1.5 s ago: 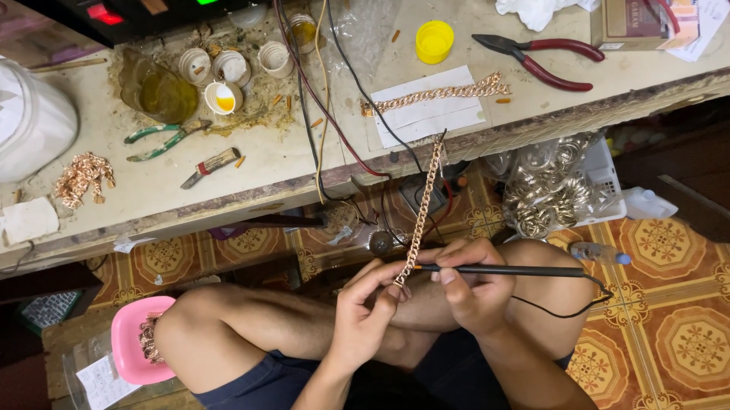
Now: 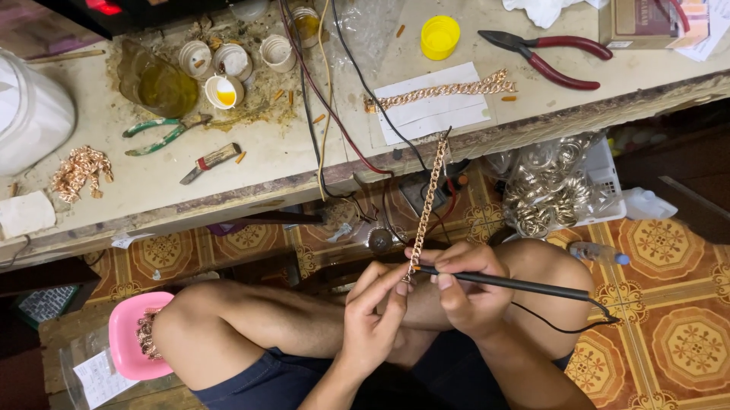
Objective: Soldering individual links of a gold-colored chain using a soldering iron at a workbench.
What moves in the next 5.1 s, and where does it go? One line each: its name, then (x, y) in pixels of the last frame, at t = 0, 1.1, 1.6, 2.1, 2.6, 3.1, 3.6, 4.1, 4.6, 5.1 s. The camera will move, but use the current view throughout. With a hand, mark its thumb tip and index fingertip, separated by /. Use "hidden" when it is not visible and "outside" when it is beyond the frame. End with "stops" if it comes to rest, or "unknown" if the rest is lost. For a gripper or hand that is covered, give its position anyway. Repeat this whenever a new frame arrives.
black corded soldering iron: (505, 282) (507, 289) (505, 289) (506, 288) (508, 287) (508, 288) (506, 287) (518, 261) stops
right hand: (442, 279)/(447, 268) (441, 277)/(447, 269) (441, 274)/(445, 266) (441, 273)/(444, 265) (443, 276)/(448, 270) (444, 276)/(447, 270) (442, 272)/(446, 266) (457, 253)/(460, 252) stops

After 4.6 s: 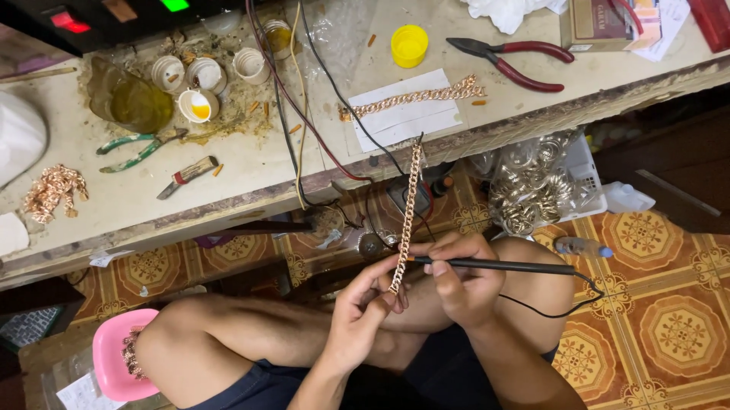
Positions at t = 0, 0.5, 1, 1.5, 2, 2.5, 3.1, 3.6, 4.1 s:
black corded soldering iron: (493, 264) (492, 265) (492, 263) (494, 262) (493, 261) (494, 262) (494, 265) (495, 273) (494, 284)

